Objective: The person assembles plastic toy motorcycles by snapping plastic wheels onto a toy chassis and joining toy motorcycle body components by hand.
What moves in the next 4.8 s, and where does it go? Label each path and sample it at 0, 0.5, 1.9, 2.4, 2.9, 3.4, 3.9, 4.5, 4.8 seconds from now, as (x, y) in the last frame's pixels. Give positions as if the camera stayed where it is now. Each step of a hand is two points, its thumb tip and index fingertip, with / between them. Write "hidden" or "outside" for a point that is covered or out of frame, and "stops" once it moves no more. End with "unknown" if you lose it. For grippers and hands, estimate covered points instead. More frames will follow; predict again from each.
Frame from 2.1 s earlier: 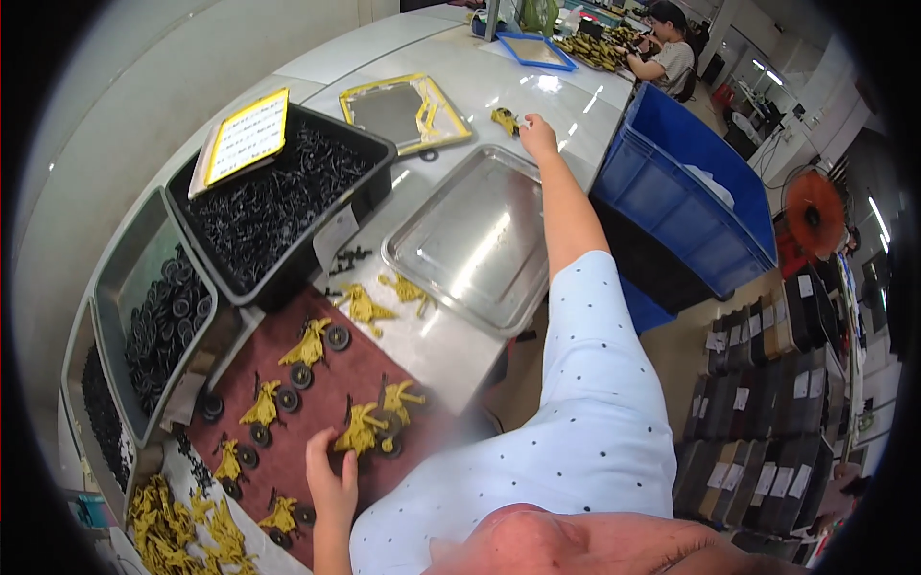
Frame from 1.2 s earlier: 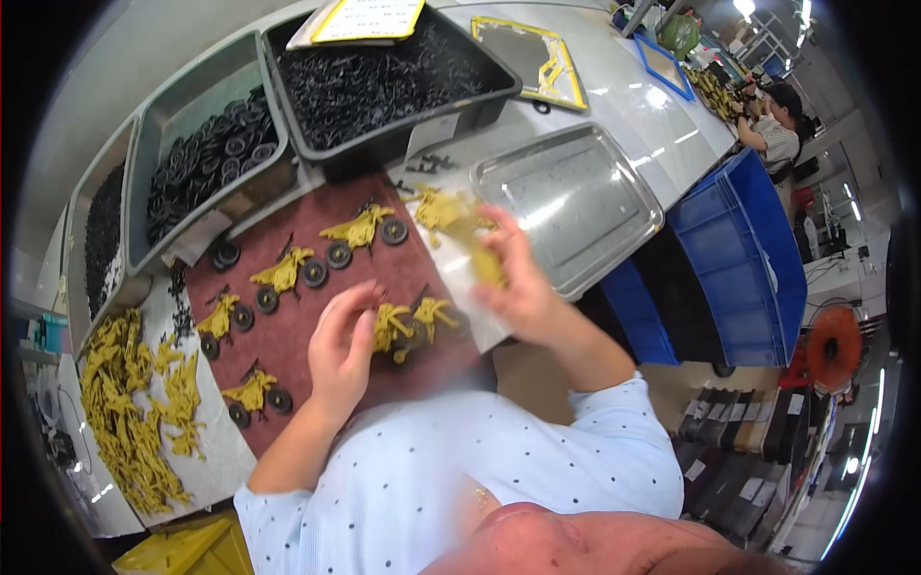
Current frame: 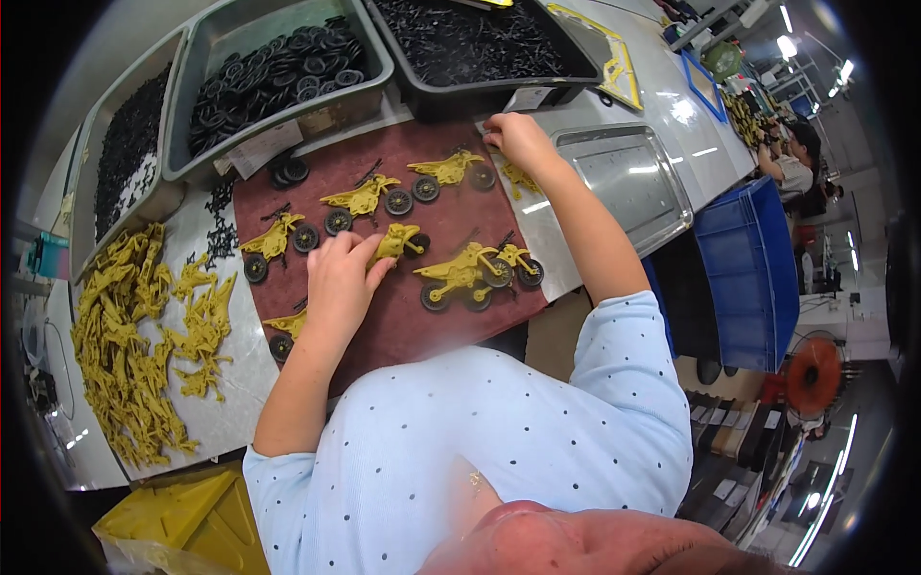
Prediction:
yellow toy motorcycle: (391, 244) (390, 246) (391, 278) (392, 276) (388, 281) stops
black toy handlebar: hidden (464, 129) (386, 235) (385, 227) (386, 253) stops
left hand: (389, 268)/(378, 243) (382, 274)/(379, 231) (382, 298)/(379, 252) (391, 291)/(386, 255) (384, 293)/(380, 269) (382, 296)/(381, 267) (382, 299)/(379, 271) (386, 302)/(385, 269) (383, 299)/(384, 266)
right hand: (490, 137)/(490, 130) (470, 138)/(468, 130) (389, 242)/(392, 251) (393, 232)/(385, 238) (391, 260)/(397, 269) (389, 266)/(398, 271) (395, 273)/(401, 270) (400, 271)/(402, 262) (396, 268)/(397, 260)

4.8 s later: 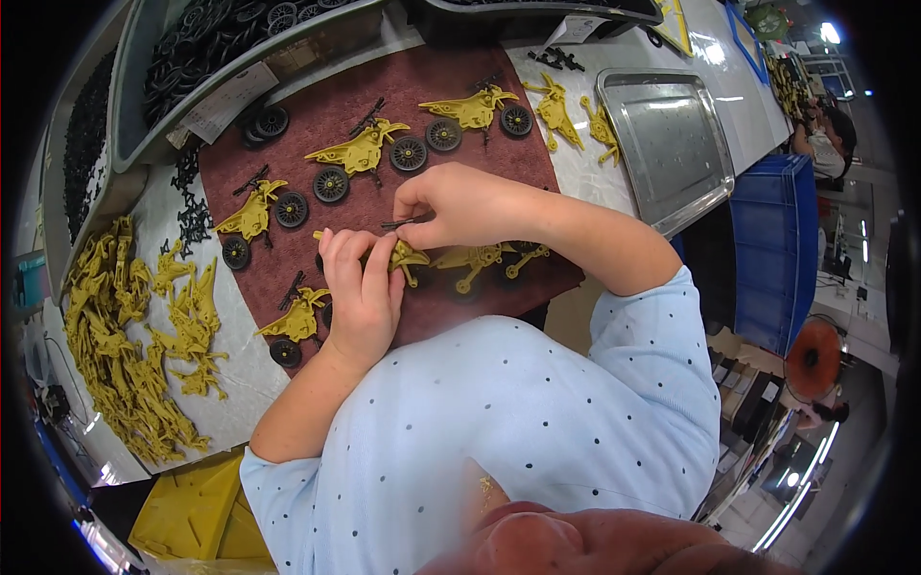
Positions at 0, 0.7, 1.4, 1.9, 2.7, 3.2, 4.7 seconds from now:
black toy handlebar: (399, 223) (399, 221) (393, 207) (394, 206) (379, 225) (383, 232) (404, 218)
left hand: (392, 272)/(392, 236) (387, 269)/(388, 235) (379, 276)/(384, 244) (385, 280)/(390, 247) (386, 286)/(389, 251) (384, 286)/(389, 252) (387, 260)/(388, 217)
right hand: (406, 238)/(407, 225) (409, 242)/(408, 229) (412, 204)/(394, 209) (410, 203)/(393, 192) (403, 223)/(388, 221) (407, 227)/(398, 221) (419, 237)/(428, 209)

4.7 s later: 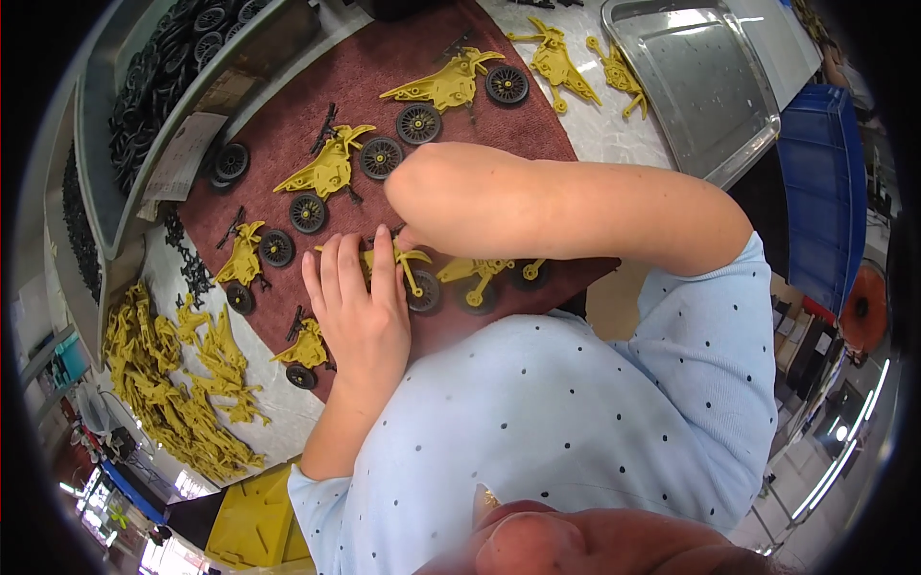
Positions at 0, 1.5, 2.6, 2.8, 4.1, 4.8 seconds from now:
yellow toy motorcycle: (391, 262) (377, 369) (388, 336) (394, 326) (497, 239) (489, 213)
black toy handlebar: (396, 230) (408, 330) (418, 294) (404, 272) (503, 196) (492, 187)
yellow motorcycle body half: (558, 65) (558, 65) (558, 65) (558, 65) (558, 65) (535, 49)
left hand: (392, 272)/(381, 230) (399, 378)/(356, 364) (399, 348)/(364, 331) (363, 326)/(363, 303) (493, 288)/(432, 202) (293, 350)/(270, 329)
right hand: (416, 249)/(422, 214) (420, 350)/(392, 318) (412, 318)/(409, 278) (414, 298)/(411, 274) (528, 217)/(541, 179) (520, 75)/(555, 36)

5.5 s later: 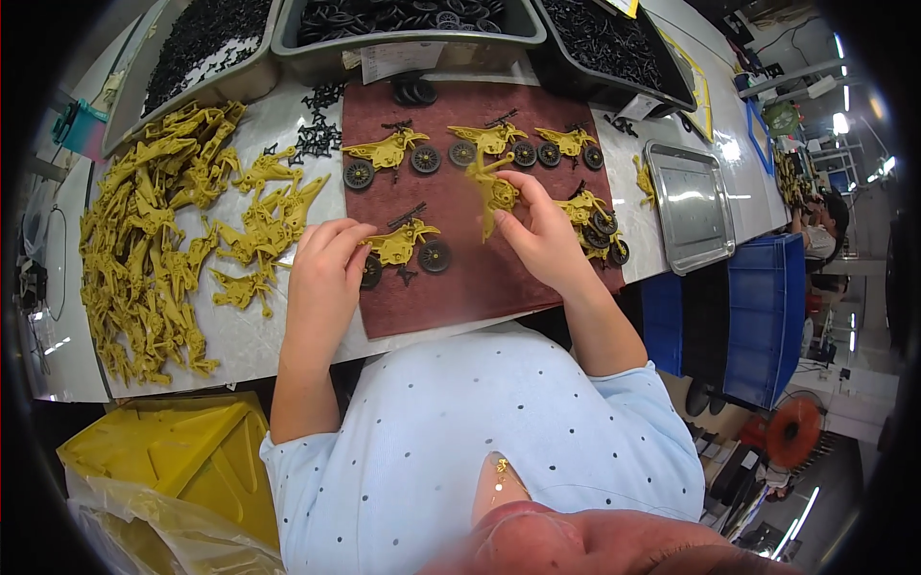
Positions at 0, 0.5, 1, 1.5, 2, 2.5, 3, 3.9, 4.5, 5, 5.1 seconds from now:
yellow motorcycle body half: (494, 193) (489, 200) (489, 200) (489, 200) (489, 200) (489, 200) (489, 200) (510, 208) (418, 240) (404, 249) (408, 247)
yellow toy motorcycle chassis with wheels: (396, 244) (400, 242) (402, 248) (401, 248) (402, 246) (403, 241) (405, 237) (396, 250) (416, 256) (403, 256) (406, 254)
left hand: (365, 250)/(368, 230) (383, 279)/(378, 238) (389, 274)/(380, 243) (395, 276)/(385, 243) (397, 274)/(386, 243) (404, 272)/(389, 247) (403, 273)/(390, 254) (374, 260)/(366, 228) (405, 273)/(396, 221) (389, 277)/(393, 236) (392, 279)/(396, 239)
right hand: (494, 215)/(496, 177) (433, 276)/(435, 263) (425, 289)/(421, 274) (428, 273)/(424, 263) (422, 282)/(425, 281) (422, 271)/(435, 268) (423, 260)/(438, 262) (511, 173)/(512, 153) (448, 236)/(444, 195) (416, 246)/(419, 211) (413, 247)/(416, 209)

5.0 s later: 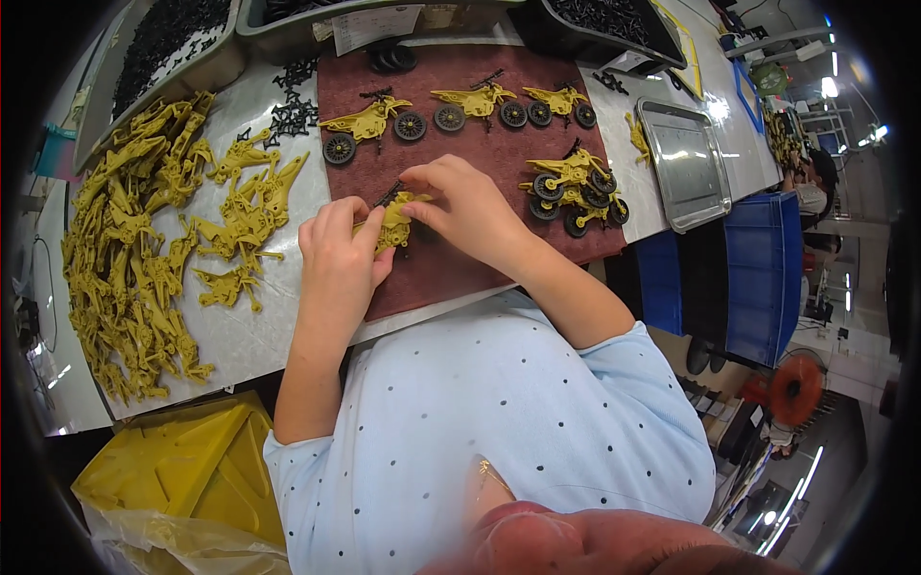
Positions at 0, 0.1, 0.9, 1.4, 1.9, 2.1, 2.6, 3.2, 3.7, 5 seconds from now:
yellow motorcycle body half: (394, 223) (398, 220) (387, 210) (391, 214) (394, 211) (396, 209) (386, 213) (407, 231) (408, 225) (439, 230)
yellow toy motorcycle chassis with wheels: (394, 230) (397, 227) (387, 215) (391, 217) (394, 214) (396, 212) (386, 213) (407, 234) (408, 228) (440, 233)
left hand: (381, 254)/(381, 210) (384, 256)/(385, 212) (380, 243)/(369, 202) (384, 247)/(375, 212) (383, 247)/(373, 213) (384, 247)/(374, 214) (375, 234)/(371, 215) (401, 264)/(390, 236) (409, 245)/(400, 215) (427, 240)/(425, 216)
right hand: (407, 218)/(407, 180) (403, 219)/(403, 179) (395, 211)/(396, 174) (400, 218)/(399, 183) (395, 226)/(408, 170) (395, 228)/(414, 169) (391, 235)/(403, 182) (440, 219)/(416, 165) (432, 239)/(423, 198) (463, 233)/(458, 211)

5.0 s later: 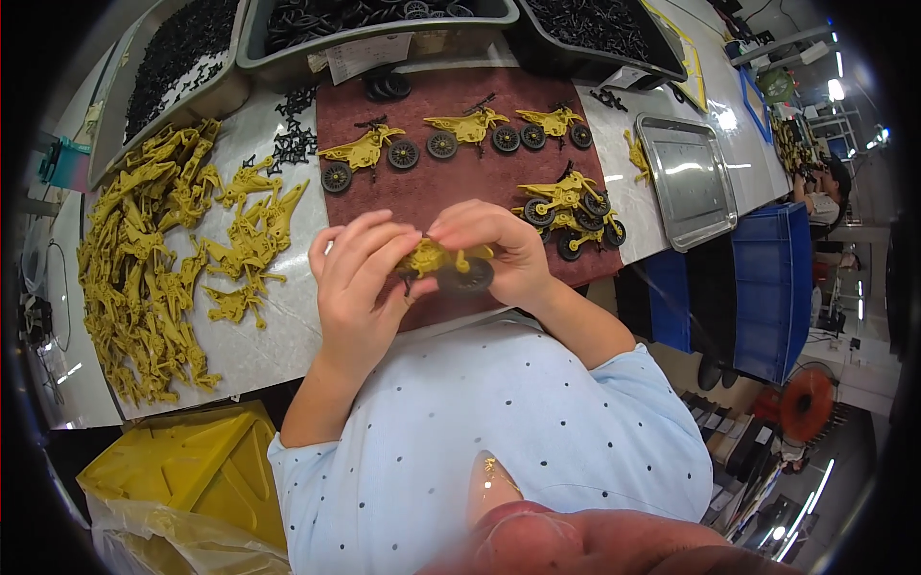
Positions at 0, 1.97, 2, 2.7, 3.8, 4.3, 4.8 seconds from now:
yellow toy motorcycle: (563, 196) (563, 196) (563, 196) (563, 196) (522, 160) (538, 176) (532, 194)
yellow motorcycle body half: (427, 259) (492, 214) (496, 216) (553, 191) (520, 153) (539, 168) (530, 186)
yellow toy motorcycle chassis with wheels: (427, 262) (492, 214) (496, 216) (553, 191) (520, 153) (539, 168) (530, 186)
yellow toy motorcycle: (563, 217) (563, 217) (563, 217) (563, 217) (521, 172) (535, 189) (531, 203)
left hand: (414, 269)/(410, 248) (481, 233)/(462, 214) (486, 230)/(468, 213) (453, 216)/(444, 183) (520, 184)/(499, 143) (531, 195)/(515, 154) (520, 226)/(501, 144)
right hand: (450, 261)/(442, 242) (516, 217)/(531, 184) (525, 214)/(537, 182) (583, 186)/(605, 156) (589, 147)/(565, 143) (585, 188)/(583, 179) (569, 212)/(575, 175)

